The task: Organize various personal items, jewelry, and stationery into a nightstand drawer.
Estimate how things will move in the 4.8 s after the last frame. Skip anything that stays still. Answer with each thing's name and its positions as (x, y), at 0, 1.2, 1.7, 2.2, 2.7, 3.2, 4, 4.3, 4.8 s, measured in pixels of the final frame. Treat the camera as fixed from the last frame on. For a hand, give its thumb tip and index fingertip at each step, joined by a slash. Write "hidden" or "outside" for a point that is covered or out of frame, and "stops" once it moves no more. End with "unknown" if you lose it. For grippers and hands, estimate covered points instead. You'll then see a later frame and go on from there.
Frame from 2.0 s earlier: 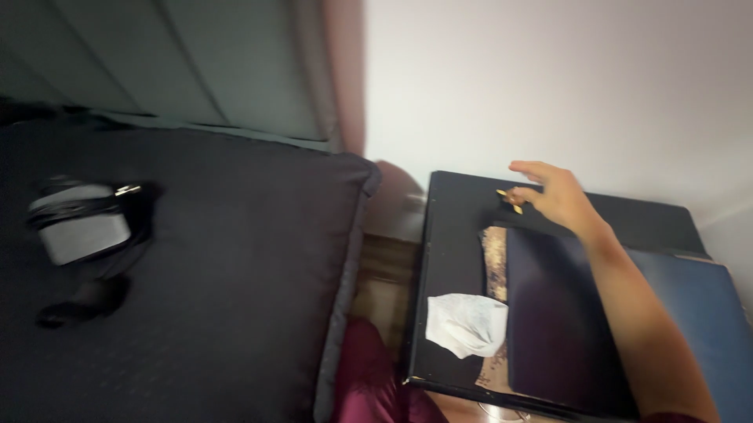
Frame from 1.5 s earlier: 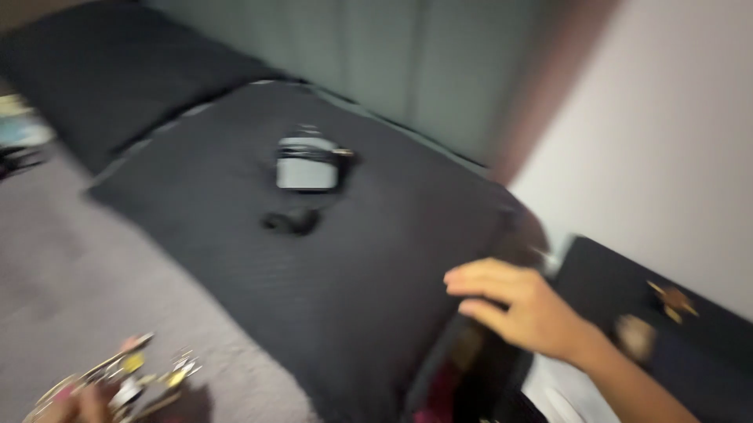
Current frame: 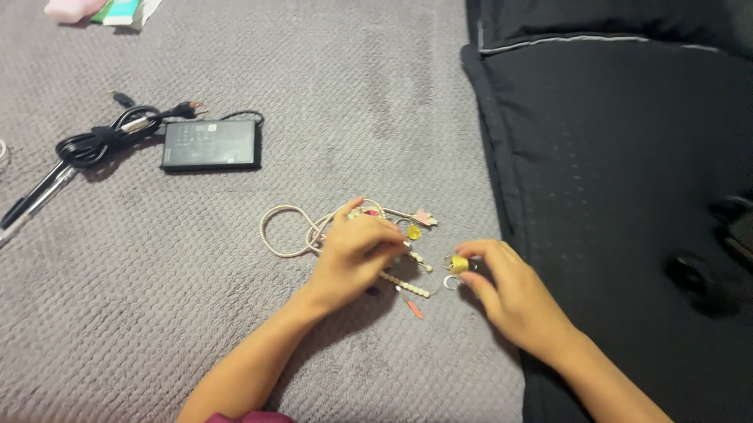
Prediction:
small brass padlock: (459, 264) outside hidden hidden hidden outside outside stops
left hand: (401, 256)/(402, 244) outside outside outside outside outside outside outside outside
right hand: (464, 282)/(466, 263) outside outside outside outside outside outside outside outside

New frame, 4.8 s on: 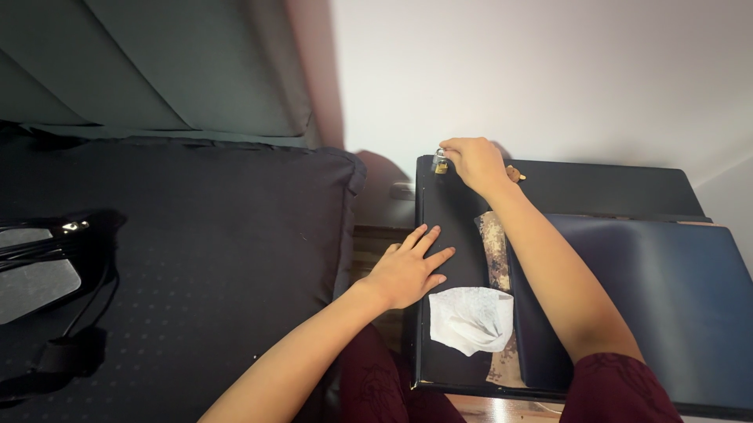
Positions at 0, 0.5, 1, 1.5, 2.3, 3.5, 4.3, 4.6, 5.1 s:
left hand: (442, 280)/(451, 250) (443, 280)/(451, 249) (442, 282)/(450, 250) (443, 283)/(450, 252) (442, 282)/(450, 252) (440, 281)/(448, 252) (433, 284)/(441, 254) (429, 283)/(429, 255) outside
right hand: (445, 152)/(443, 145) (447, 149)/(445, 144) (446, 152)/(444, 147) (448, 150)/(448, 142) (447, 165)/(447, 161) (445, 163)/(447, 158) (462, 141)/(466, 144) (424, 164)/(438, 168) (335, 364)/(340, 356)

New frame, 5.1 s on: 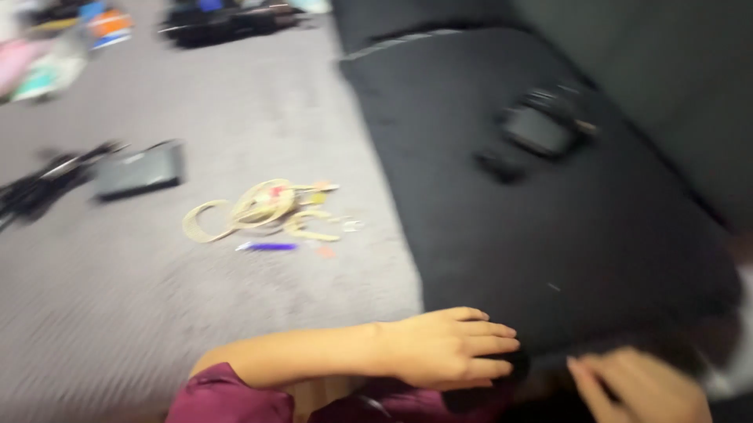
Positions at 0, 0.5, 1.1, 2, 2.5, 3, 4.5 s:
key ring with yellow charm: (315, 197) (315, 197) hidden hidden (229, 160) (230, 164) outside
small silver rings: (351, 226) (351, 226) (344, 218) (370, 200) hidden hidden hidden
left hand: (486, 383)/(506, 364) (297, 198)/(304, 191) (292, 198)/(300, 190) (293, 192)/(294, 186) (222, 158)/(229, 157) (224, 162)/(232, 170) outside
right hand: (577, 360)/(590, 363) (374, 270)/(379, 260) (333, 218)/(329, 205) (356, 194)/(352, 192) (306, 246)/(314, 232) (268, 238)/(270, 231) outside

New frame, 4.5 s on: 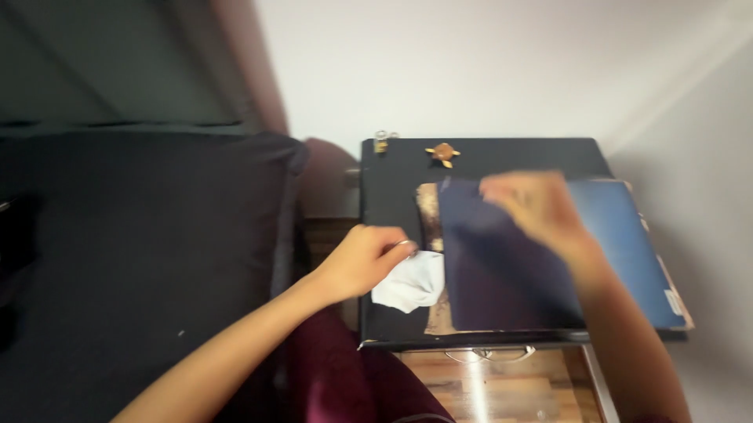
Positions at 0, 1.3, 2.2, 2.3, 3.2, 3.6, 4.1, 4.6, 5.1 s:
key ring with yellow charm: (406, 246) (454, 254) (459, 258) (459, 258) (457, 256) (456, 256) (456, 254) (461, 255) (463, 256)
left hand: (409, 249)/(401, 257) (452, 254)/(467, 243) (457, 254)/(472, 245) (456, 255)/(470, 246) (456, 252)/(470, 243) (457, 253)/(470, 244) (456, 251)/(469, 241) (463, 252)/(475, 243) (465, 255)/(476, 245)
right hand: (490, 194)/(488, 186) (507, 143)/(503, 143) (509, 144)/(504, 142) (509, 144)/(505, 142) (513, 144)/(504, 142) (514, 144)/(505, 141) (520, 150)/(520, 139) (519, 152)/(516, 145) (519, 152)/(517, 146)

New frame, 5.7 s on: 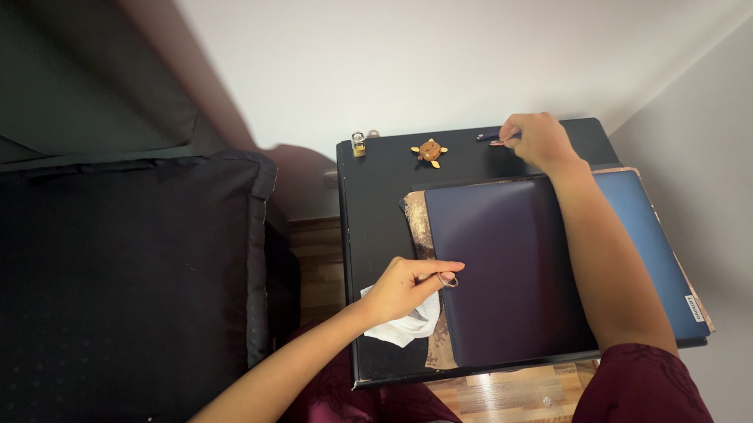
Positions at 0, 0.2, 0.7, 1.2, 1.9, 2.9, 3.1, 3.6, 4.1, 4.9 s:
small pink tweezers: (499, 143) (500, 142) (500, 142) (500, 142) (498, 141) (499, 142) (501, 142) (503, 145) (508, 144) (515, 138)

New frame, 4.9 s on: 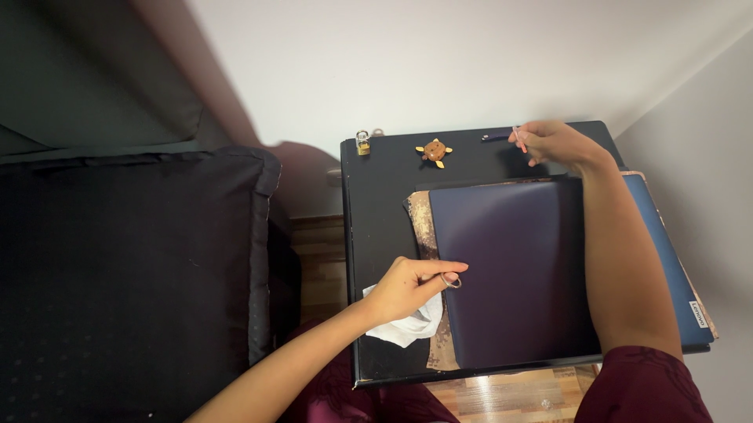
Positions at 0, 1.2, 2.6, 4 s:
small pink tweezers: (519, 139) (513, 148) (510, 147) (506, 151)
right hand: (517, 133)/(513, 146) (522, 151)/(515, 144) (519, 148)/(514, 144) (557, 121)/(553, 111)

